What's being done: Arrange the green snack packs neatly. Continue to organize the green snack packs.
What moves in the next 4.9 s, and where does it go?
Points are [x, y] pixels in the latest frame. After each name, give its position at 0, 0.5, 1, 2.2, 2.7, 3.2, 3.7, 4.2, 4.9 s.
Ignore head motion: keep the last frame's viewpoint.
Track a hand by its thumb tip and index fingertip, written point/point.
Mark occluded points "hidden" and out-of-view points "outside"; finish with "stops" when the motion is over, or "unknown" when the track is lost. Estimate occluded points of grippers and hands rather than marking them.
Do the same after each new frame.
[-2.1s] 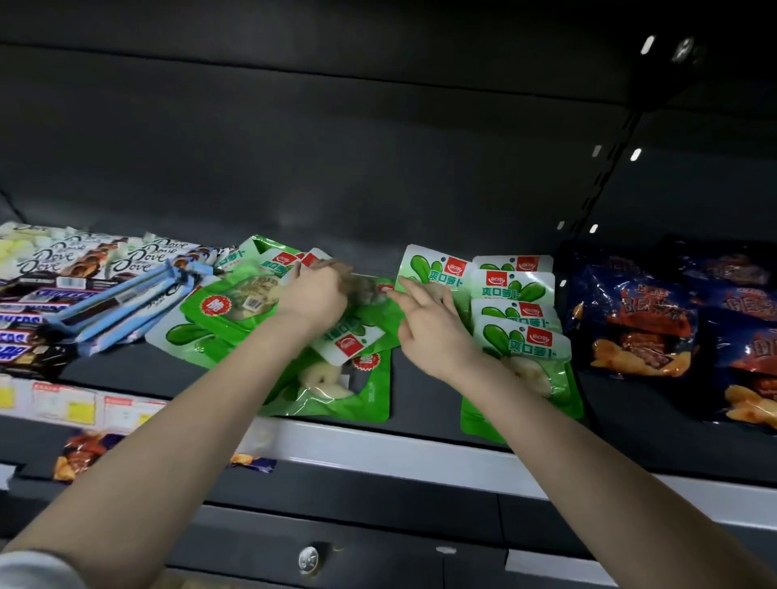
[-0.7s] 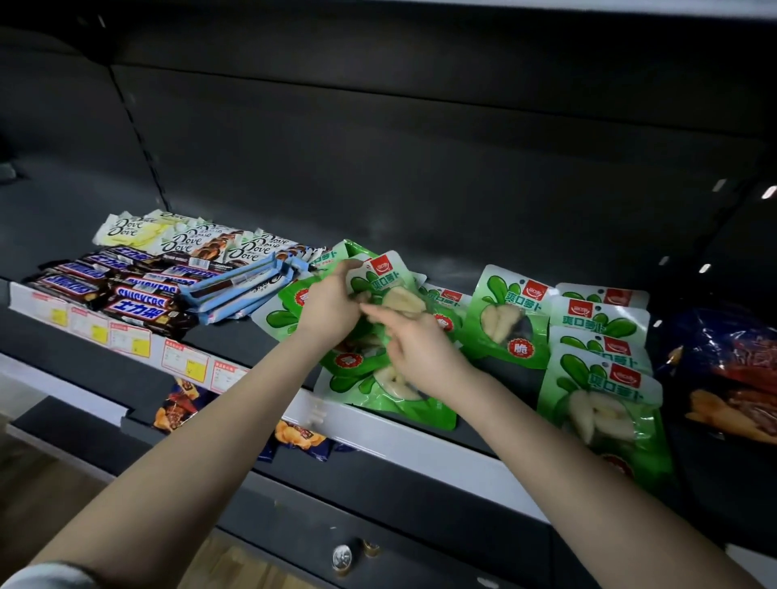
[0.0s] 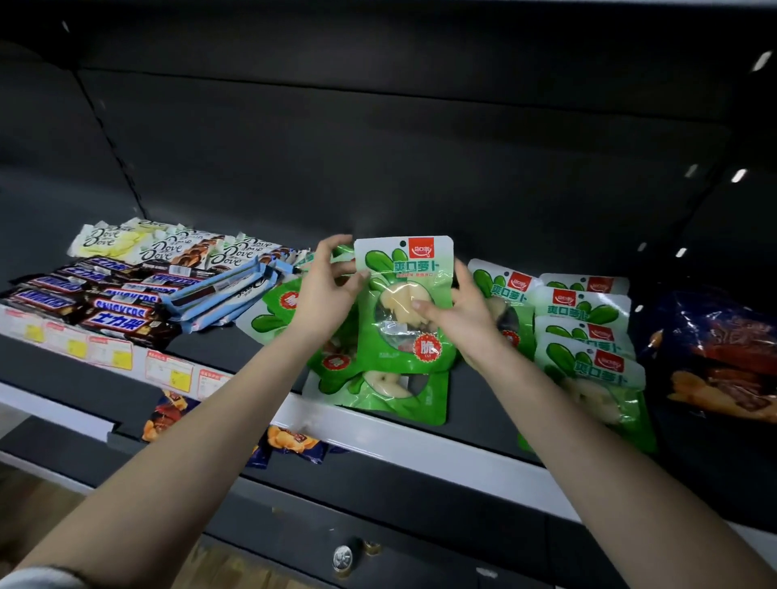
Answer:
green radish snack pack: [404, 304] [513, 322] [503, 331] [500, 328] [500, 331] [471, 330] stops
green radish snack pack with barcode: [289, 298] [289, 298] [289, 298] [289, 298] [289, 298] [289, 298] [313, 288] [317, 290] [320, 294]
left hand: [365, 272]/[354, 240] [439, 306]/[441, 291] [443, 326]/[440, 299] [444, 326]/[441, 298] [439, 306]/[437, 279] [343, 305]/[342, 285] [266, 312]/[274, 287] [265, 305]/[276, 278] [275, 297]/[290, 273]
right hand: [410, 305]/[436, 261] [515, 318]/[531, 289] [512, 331]/[550, 281] [469, 346]/[474, 316] [467, 332]/[471, 303] [381, 303]/[384, 270] [287, 343]/[308, 273] [281, 353]/[295, 298] [307, 332]/[318, 317]

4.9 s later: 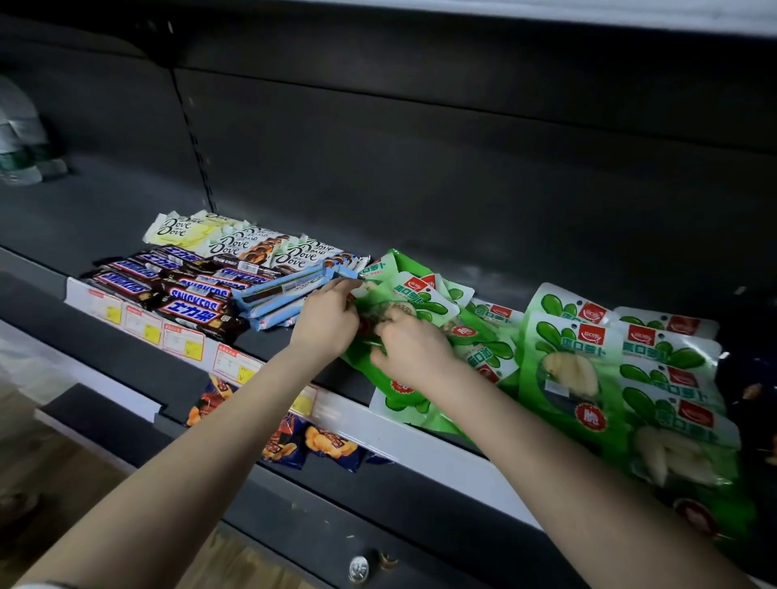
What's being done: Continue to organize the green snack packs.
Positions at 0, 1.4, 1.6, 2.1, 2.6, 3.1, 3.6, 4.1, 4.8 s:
green radish snack pack with barcode: [398, 308] [563, 344] [589, 370] [604, 395] [574, 400] [568, 399] [574, 400] [647, 337] [593, 395]
left hand: [343, 304]/[357, 281] [506, 331]/[517, 280] [496, 327]/[509, 292] [521, 373]/[514, 337] [516, 370]/[513, 338] [516, 370]/[513, 338] [525, 371]/[530, 348] [653, 340]/[638, 333] [548, 358]/[542, 301]
right hand: [372, 343]/[380, 328] [547, 350]/[578, 313] [579, 379]/[608, 349] [601, 398]/[629, 374] [580, 403]/[631, 365] [562, 405]/[575, 364] [591, 399]/[611, 362] [640, 347]/[666, 314] [602, 392]/[635, 353]

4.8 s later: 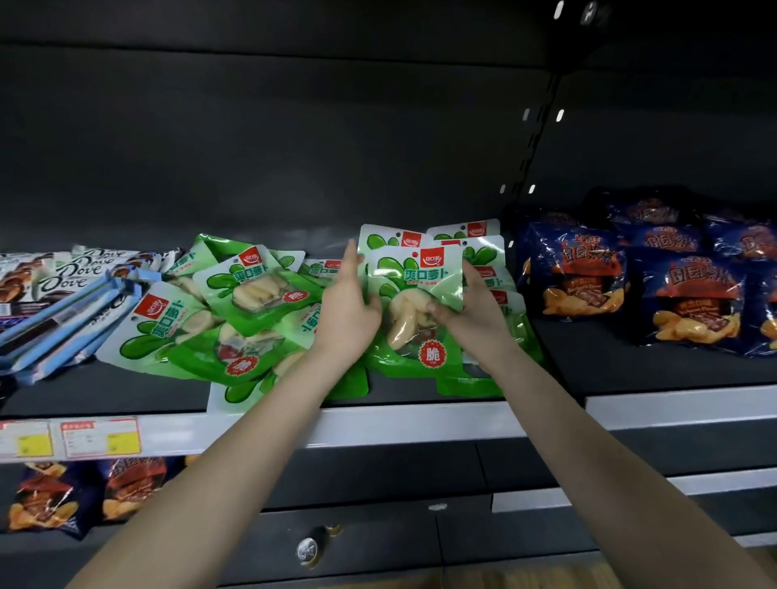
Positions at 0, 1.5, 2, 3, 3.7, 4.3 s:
green radish snack pack with barcode: [414, 312] [399, 291] stops
green radish snack pack: [257, 290] [247, 293] [244, 300] [245, 304] [352, 308] [406, 337]
left hand: [375, 293]/[356, 243] [191, 323]/[178, 296] [193, 321]/[189, 298] [221, 348]/[223, 310] [330, 348]/[315, 284] [375, 361]/[369, 313]
right hand: [424, 306]/[441, 264] [230, 344]/[228, 288] [245, 283]/[255, 263] [252, 307]/[239, 273] [357, 317]/[352, 277] [411, 358]/[416, 309]

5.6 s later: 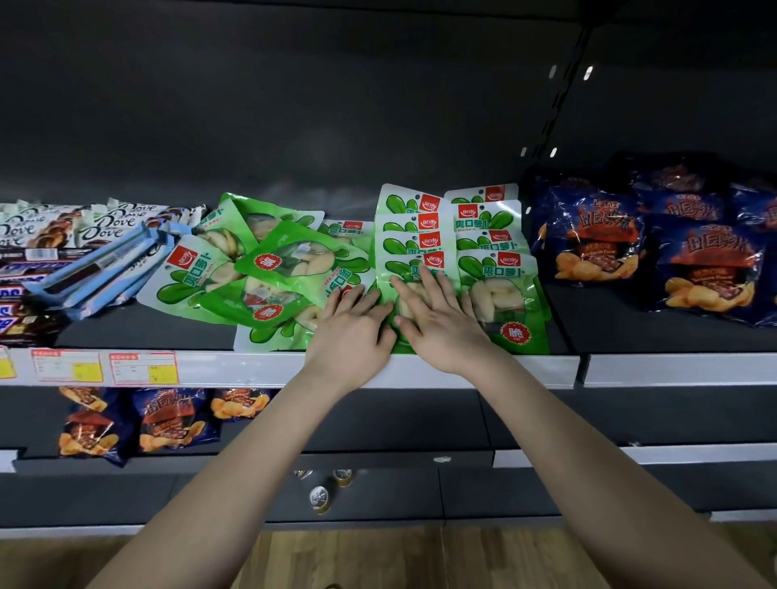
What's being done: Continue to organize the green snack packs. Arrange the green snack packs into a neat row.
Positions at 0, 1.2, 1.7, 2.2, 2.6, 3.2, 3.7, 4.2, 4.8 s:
green radish snack pack: [500, 299] [500, 299] [503, 292] [500, 282] [501, 281] [500, 273] [504, 273] [503, 280] [503, 280]
left hand: [390, 320]/[391, 294] [389, 314]/[380, 266] [473, 312]/[478, 277] [476, 307]/[479, 273] [484, 304]/[482, 281] [498, 307]/[493, 275] [476, 289]/[469, 247] [361, 287]/[338, 247] [244, 306]/[208, 273]
right hand: [398, 313]/[394, 273] [404, 290]/[404, 251] [483, 308]/[494, 268] [484, 300]/[492, 260] [487, 300]/[499, 257] [498, 294]/[500, 255] [478, 265]/[477, 224] [379, 262]/[369, 221] [254, 283]/[259, 232]

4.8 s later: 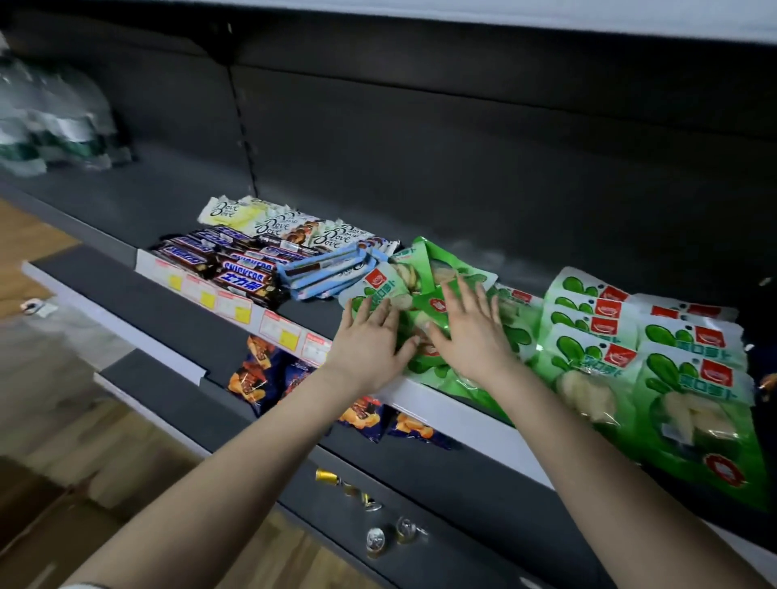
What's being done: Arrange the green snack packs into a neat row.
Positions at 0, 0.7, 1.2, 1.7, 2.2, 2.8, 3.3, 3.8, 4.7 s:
green radish snack pack: [455, 310] [426, 308] [447, 325] [452, 338] [489, 334] [706, 425] [693, 431] [692, 444] [695, 444]
left hand: [415, 335]/[395, 297] [394, 328]/[373, 291] [393, 352]/[408, 306] [390, 347]/[426, 344] [423, 331]/[452, 286] [611, 395]/[635, 361] [639, 411]/[638, 367] [640, 410]/[638, 367] [637, 404]/[644, 370]
right hand: [428, 318]/[445, 277] [431, 322]/[412, 302] [499, 346]/[468, 353] [441, 342]/[454, 312] [495, 328]/[499, 304] [726, 421]/[725, 393] [710, 437]/[713, 393] [710, 443]/[687, 401] [700, 433]/[703, 410]

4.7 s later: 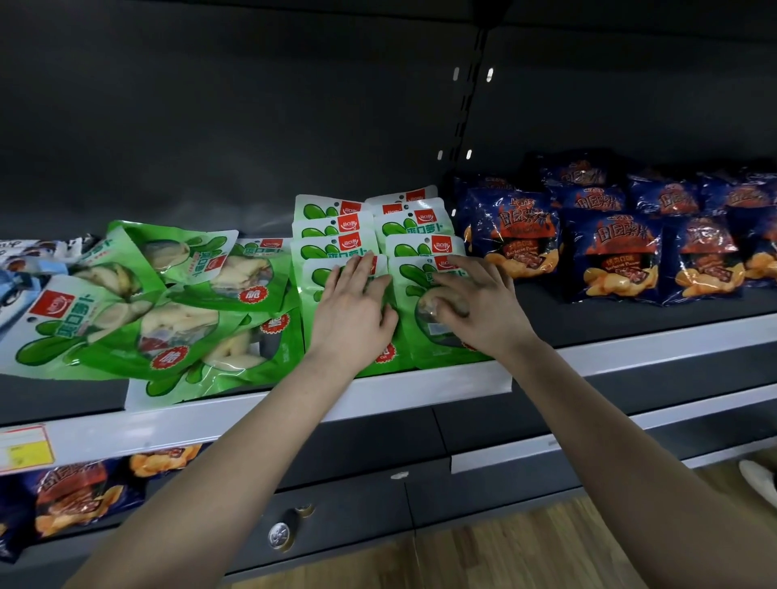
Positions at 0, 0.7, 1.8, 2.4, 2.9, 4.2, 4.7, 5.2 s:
green radish snack pack: [172, 330] [172, 330] [126, 323] [37, 334] [4, 328] [17, 329] [3, 330] [6, 332]
green radish snack pack: [83, 327] [83, 327] [47, 326] outside outside outside stops
green radish snack pack: [225, 356] [225, 356] [195, 356] [115, 372] [89, 365] [118, 371] hidden hidden
green radish snack pack: [246, 274] [246, 274] [218, 283] [157, 291] [128, 290] [171, 303] [171, 303] hidden
green radish snack pack: [174, 254] [174, 254] [174, 254] [174, 254] [174, 254] [169, 245] [196, 266] [216, 310]
left hand: [390, 302]/[387, 269] [263, 303]/[242, 260] [194, 339]/[194, 295] [99, 361]/[109, 320] [68, 351]/[75, 314] [114, 304]/[113, 278] [133, 301]/[124, 255] [162, 323]/[182, 278]
right hand: [436, 301]/[436, 280] [277, 277]/[273, 248] [226, 327]/[202, 303] [158, 342]/[124, 328] [115, 331]/[100, 311] [210, 272]/[174, 251] [238, 245]/[215, 245] [288, 313]/[237, 310]

